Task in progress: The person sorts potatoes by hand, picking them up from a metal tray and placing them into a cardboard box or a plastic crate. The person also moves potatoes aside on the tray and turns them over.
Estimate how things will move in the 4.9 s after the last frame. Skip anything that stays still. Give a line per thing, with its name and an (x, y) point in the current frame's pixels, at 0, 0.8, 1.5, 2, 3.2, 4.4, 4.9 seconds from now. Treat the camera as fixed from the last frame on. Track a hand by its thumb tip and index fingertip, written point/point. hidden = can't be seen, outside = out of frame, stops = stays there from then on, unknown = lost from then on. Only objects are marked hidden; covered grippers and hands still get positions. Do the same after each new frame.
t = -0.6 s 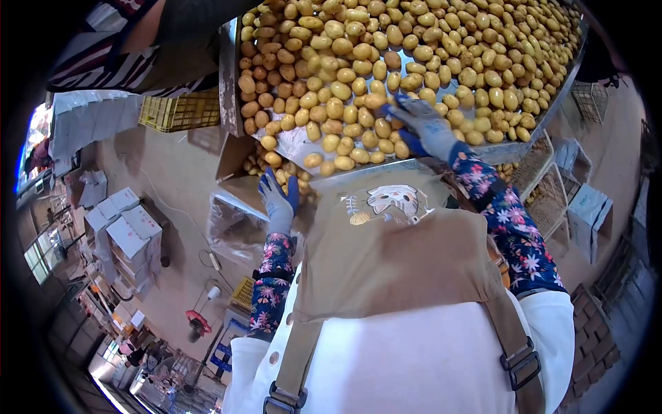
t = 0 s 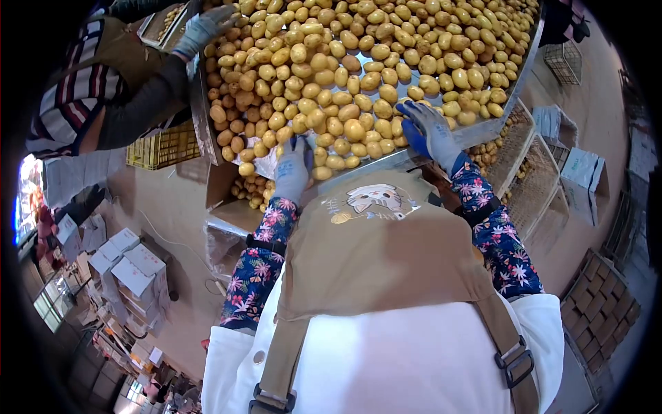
brownish-yellow potato: hidden (345, 61) (363, 117) (387, 114) hidden hidden hidden
brownish-yellow potato: hidden (297, 155) (324, 132) (373, 127) hidden hidden hidden
handful of yellow potatoes: hidden hidden hidden (310, 158) (281, 167) hidden hidden
left hand: (310, 149)/(303, 135) (303, 154)/(292, 141) (326, 146)/(317, 123) (309, 171)/(299, 151) (297, 148)/(287, 129) (330, 145)/(324, 118) (310, 151)/(296, 132)
right hand: (402, 127)/(398, 112) (341, 61)/(343, 53) (366, 125)/(352, 108) (405, 102)/(376, 101) (456, 139)/(456, 118) (359, 31)/(355, 11) (363, 82)/(347, 63)

